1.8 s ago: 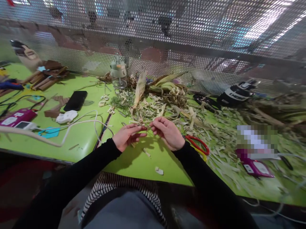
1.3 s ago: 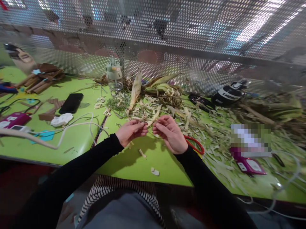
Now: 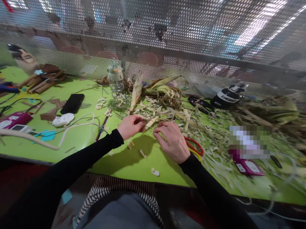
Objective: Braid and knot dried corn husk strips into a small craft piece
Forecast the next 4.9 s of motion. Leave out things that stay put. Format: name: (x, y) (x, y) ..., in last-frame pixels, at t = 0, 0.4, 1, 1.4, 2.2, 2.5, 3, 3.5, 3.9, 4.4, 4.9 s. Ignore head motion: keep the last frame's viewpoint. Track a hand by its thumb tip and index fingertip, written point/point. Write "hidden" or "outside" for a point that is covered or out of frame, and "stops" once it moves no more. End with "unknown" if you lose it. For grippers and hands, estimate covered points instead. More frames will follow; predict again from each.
small knotted corn husk strip: (148, 127) (152, 126) (151, 128) (148, 128) (148, 126) (148, 126) (148, 128) (156, 146) (144, 112) (156, 149) (144, 110)
left hand: (146, 123)/(145, 126) (149, 124)/(150, 127) (149, 130)/(147, 132) (143, 124)/(143, 129) (141, 126)/(139, 130) (142, 128)/(141, 132) (143, 131)/(141, 135) (145, 144)/(144, 149) (144, 111)/(144, 117) (147, 143)/(144, 146) (141, 113)/(140, 116)
right hand: (155, 132)/(155, 134) (159, 134)/(157, 136) (163, 128)/(162, 130) (153, 134)/(152, 135) (161, 129)/(159, 130) (165, 130)/(164, 131) (168, 131)/(166, 132) (157, 128)/(157, 129) (161, 128)/(156, 130) (163, 126)/(159, 127) (163, 132)/(162, 136)

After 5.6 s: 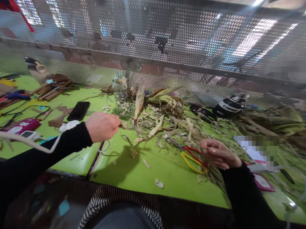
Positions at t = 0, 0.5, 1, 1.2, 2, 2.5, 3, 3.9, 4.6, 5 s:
small knotted corn husk strip: (124, 126) (143, 127) (153, 133) (154, 130) (147, 137) (141, 130) (143, 134) (147, 136) (146, 140) (145, 142)
left hand: (118, 125)/(114, 127) (143, 129)/(140, 134) (153, 129)/(151, 132) (151, 122)/(153, 125) (143, 142)/(143, 144) (140, 128)/(139, 132) (141, 131)/(140, 135) (148, 136)/(147, 138) (145, 141)/(145, 143) (145, 140)/(144, 140)
right hand: (207, 147)/(205, 152) (160, 133)/(159, 115) unknown

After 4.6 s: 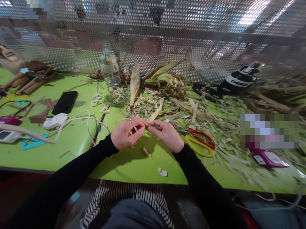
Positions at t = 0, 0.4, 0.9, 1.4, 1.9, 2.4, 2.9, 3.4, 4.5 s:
small knotted corn husk strip: (145, 127) (145, 129) (146, 132) (146, 134) (147, 131) (146, 131) stops
left hand: (144, 128)/(144, 131) (144, 128)/(143, 127) (145, 137)/(145, 136) (150, 139)/(145, 138) (149, 134)/(143, 130) (149, 135)/(141, 130) (148, 135)/(140, 130) (147, 130)/(139, 126) (145, 130)/(146, 126)
right hand: (146, 126)/(148, 131) (145, 130)/(145, 133) (151, 130)/(151, 132) (149, 125)/(148, 122) (150, 132)/(148, 132) (149, 131)/(147, 131) (149, 129)/(149, 129) (147, 131)/(147, 132) (147, 129)/(145, 130)

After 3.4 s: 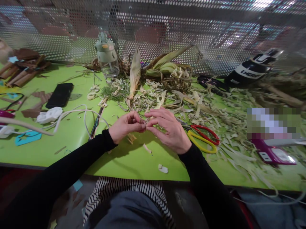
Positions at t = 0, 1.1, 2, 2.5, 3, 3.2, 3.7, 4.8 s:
left hand: (147, 125)/(139, 121) (145, 126)/(146, 121) (143, 123)/(142, 119) (146, 121)/(142, 121) (144, 117)/(141, 118) (146, 119)/(142, 119) (144, 118)/(142, 118) (144, 119)/(140, 120)
right hand: (147, 126)/(148, 128) (147, 124)/(145, 125) (148, 127)/(147, 129) (153, 121)/(155, 123) (154, 119)/(157, 121) (157, 118)/(162, 120) (152, 119)/(155, 122) (152, 119)/(154, 122)

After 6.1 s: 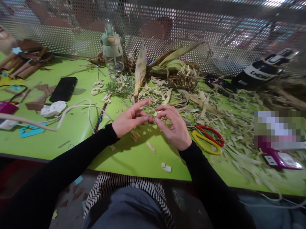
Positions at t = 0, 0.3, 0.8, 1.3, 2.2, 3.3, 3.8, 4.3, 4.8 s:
left hand: (150, 118)/(151, 100) (154, 127)/(156, 119) (148, 120)/(149, 120) (147, 122)/(149, 120) (147, 116)/(143, 116) (152, 121)/(155, 117) (150, 116)/(148, 118) (148, 119)/(149, 119) (151, 122)/(150, 120)
right hand: (156, 119)/(156, 122) (151, 123)/(150, 125) (151, 121)/(151, 124) (152, 118)/(153, 121) (151, 122)/(150, 124) (153, 120)/(155, 118) (150, 121)/(151, 120) (152, 121)/(153, 124) (152, 121)/(152, 123)

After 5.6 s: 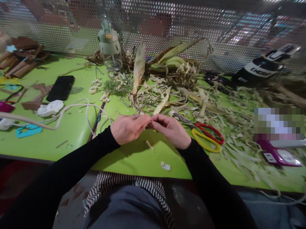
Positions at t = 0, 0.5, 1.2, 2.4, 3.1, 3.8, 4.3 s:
small knotted corn husk strip: (151, 121) (148, 120) (149, 123) (156, 149) (154, 136) (155, 128) (153, 121)
scissors with red and yellow handles: (198, 130) (198, 130) (198, 130) (198, 130) (198, 130) (192, 130) (203, 144)
left hand: (147, 122)/(145, 122) (140, 113)/(139, 116) (146, 115)/(140, 119) (154, 151)/(149, 141) (157, 134)/(153, 132) (158, 127)/(154, 126) (155, 120)/(153, 120)
right hand: (149, 122)/(149, 125) (155, 129)/(157, 132) (158, 124)/(152, 126) (150, 152)/(152, 148) (173, 142)/(169, 136) (200, 143)/(202, 134) (205, 162)/(195, 148)

